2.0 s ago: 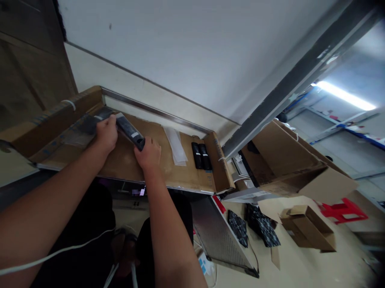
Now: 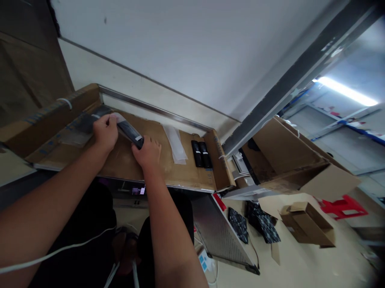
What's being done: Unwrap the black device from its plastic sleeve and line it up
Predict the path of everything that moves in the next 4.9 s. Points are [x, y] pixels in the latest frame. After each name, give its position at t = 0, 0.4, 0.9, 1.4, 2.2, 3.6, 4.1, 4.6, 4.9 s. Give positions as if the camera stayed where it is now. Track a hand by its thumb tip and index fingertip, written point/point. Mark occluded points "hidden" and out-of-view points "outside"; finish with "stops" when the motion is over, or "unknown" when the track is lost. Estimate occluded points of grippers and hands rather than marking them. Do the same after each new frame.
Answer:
black remote-like device: [130, 132] [131, 132] [131, 132] [132, 133] [133, 132] [141, 128] [158, 132] [168, 134] [167, 133]
translucent plastic sleeve: [127, 129] [128, 129] [128, 129] [129, 129] [129, 128] [136, 118] [134, 92] [139, 144] [139, 144]
left hand: [113, 116]/[119, 118] [113, 116]/[119, 119] [114, 116]/[119, 120] [117, 117]/[119, 117] [119, 117]/[121, 120] [135, 107]/[133, 111] [104, 65]/[109, 59] [135, 125]/[135, 128] [136, 125]/[136, 128]
right hand: [134, 144]/[142, 140] [134, 145]/[142, 141] [134, 144]/[142, 141] [134, 144]/[143, 141] [137, 144]/[144, 141] [140, 142]/[148, 137] [151, 138]/[155, 139] [156, 139]/[157, 140] [155, 139]/[156, 140]

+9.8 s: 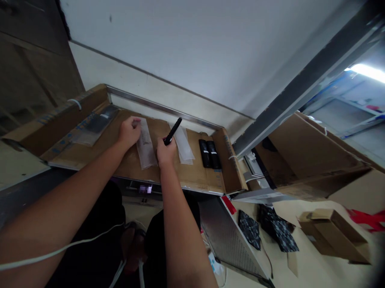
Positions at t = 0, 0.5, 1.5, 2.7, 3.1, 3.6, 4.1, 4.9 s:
black remote-like device: [173, 131] [173, 131] [196, 141] [196, 147] [197, 147] [197, 147] [196, 146] [198, 151]
stack of translucent plastic sleeves: [183, 146] [183, 146] [183, 146] [183, 146] [183, 146] [183, 146] [183, 146] [168, 140]
right hand: [160, 138]/[161, 139] [160, 138]/[161, 139] [190, 148]/[199, 144] [195, 153]/[195, 148] [195, 155]/[195, 150] [195, 157]/[197, 151] [192, 153]/[193, 146] [179, 150]/[179, 156]

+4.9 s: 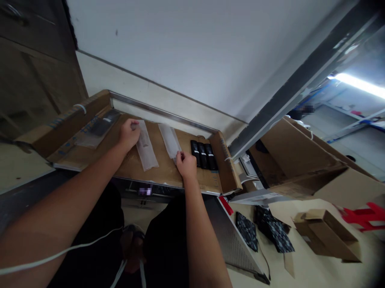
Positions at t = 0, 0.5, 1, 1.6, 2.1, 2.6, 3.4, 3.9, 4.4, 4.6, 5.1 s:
translucent plastic sleeve: [145, 146] [145, 145] [145, 145] [145, 145] [145, 145] [145, 145] [145, 146] [145, 146] [145, 145] [146, 144] [159, 142]
right hand: [178, 152]/[178, 158] [179, 152]/[178, 158] [179, 152]/[178, 157] [180, 152]/[179, 157] [181, 152]/[180, 157] [180, 152]/[179, 157] [180, 152]/[179, 157] [180, 152]/[179, 157] [160, 159]/[160, 160] [152, 161]/[154, 158] [179, 156]/[182, 151]

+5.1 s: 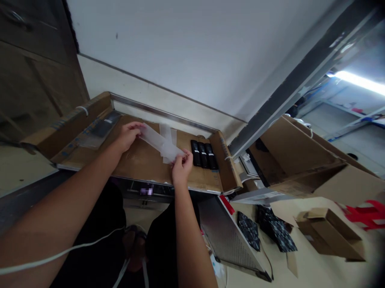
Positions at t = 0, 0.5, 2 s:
translucent plastic sleeve: [160, 142] [161, 145] [169, 142]
left hand: [141, 132]/[143, 126] [141, 132]/[146, 129] [137, 164]/[140, 166]
right hand: [179, 155]/[182, 151] [184, 154]/[182, 153] [170, 215]/[166, 215]

